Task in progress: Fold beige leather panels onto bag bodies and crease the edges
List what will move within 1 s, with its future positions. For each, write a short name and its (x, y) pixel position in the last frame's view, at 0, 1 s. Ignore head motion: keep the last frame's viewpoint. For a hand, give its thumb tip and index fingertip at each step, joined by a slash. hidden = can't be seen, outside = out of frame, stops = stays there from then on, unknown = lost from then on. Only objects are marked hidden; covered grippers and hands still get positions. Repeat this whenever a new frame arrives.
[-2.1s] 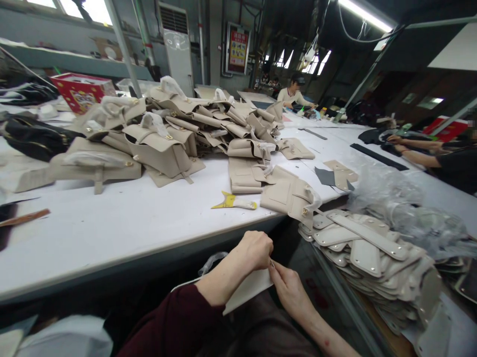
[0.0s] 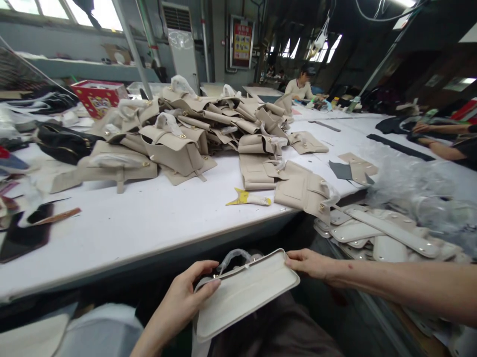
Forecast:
left hand: (217, 280)/(219, 267) (225, 283)/(233, 279)
right hand: (284, 262)/(281, 267) (259, 268)/(260, 276)

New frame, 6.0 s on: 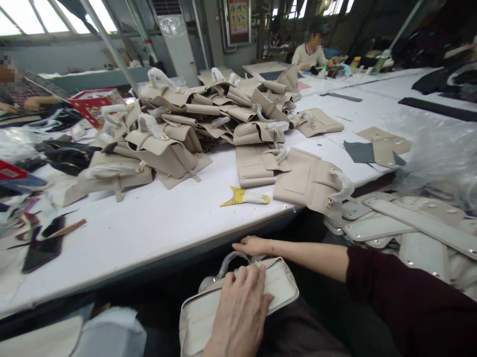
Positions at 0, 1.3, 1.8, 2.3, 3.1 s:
beige leather bag with cream base panel: (235, 302) (237, 314) (222, 330) (228, 325) (235, 314)
left hand: (268, 295)/(266, 269) (203, 282)/(209, 286) unknown
right hand: (232, 247)/(240, 253) (201, 289)/(200, 291) (181, 311)/(178, 305) (183, 313)/(179, 303) (249, 279)/(241, 274)

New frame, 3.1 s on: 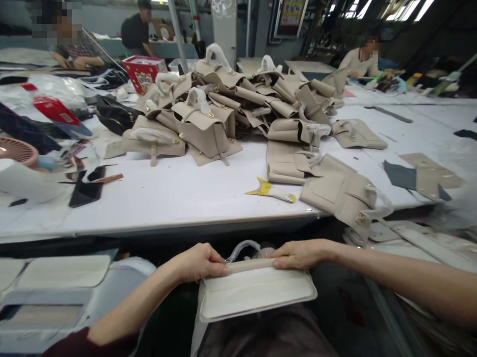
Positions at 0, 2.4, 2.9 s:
left hand: (228, 272)/(224, 277) (297, 296)/(294, 306) (297, 299)/(296, 297)
right hand: (275, 266)/(262, 260) (300, 293)/(293, 295) (321, 345)/(312, 316)

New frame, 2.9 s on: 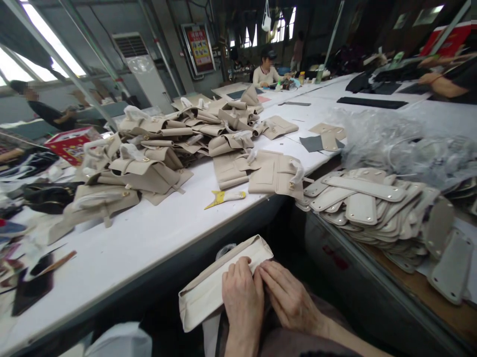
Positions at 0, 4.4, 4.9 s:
beige leather bag with cream base panel: (220, 286) (236, 266) (233, 267)
yellow notched creasing tool: (224, 197) hidden (285, 265)
left hand: (253, 268)/(253, 267) (274, 220)/(275, 254) (268, 248)/(276, 253)

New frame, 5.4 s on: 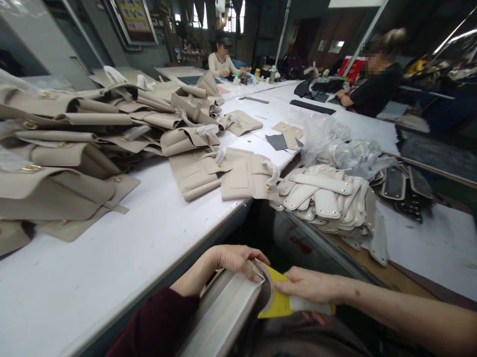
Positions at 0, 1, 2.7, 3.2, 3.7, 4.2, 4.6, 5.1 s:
yellow notched creasing tool: (287, 297) (275, 301) hidden hidden hidden (256, 250) stops
left hand: (259, 286)/(270, 268) (261, 281)/(268, 257) (239, 257)/(246, 269) (240, 261)/(243, 273) (241, 263)/(239, 278) (239, 263)/(233, 250) (240, 263)/(239, 248) (240, 262)/(244, 264)
right hand: (274, 285)/(294, 311) (262, 281)/(278, 317) unknown

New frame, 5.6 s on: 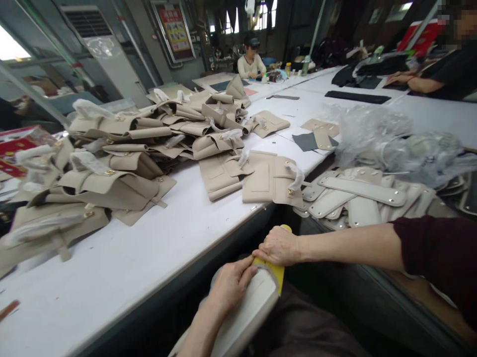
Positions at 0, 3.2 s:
beige leather bag with cream base panel: (242, 312) (230, 318)
yellow notched creasing tool: (275, 264) (160, 337)
left hand: (257, 268)/(262, 265) (166, 345)/(178, 334)
right hand: (254, 253)/(267, 254) outside/(162, 346)

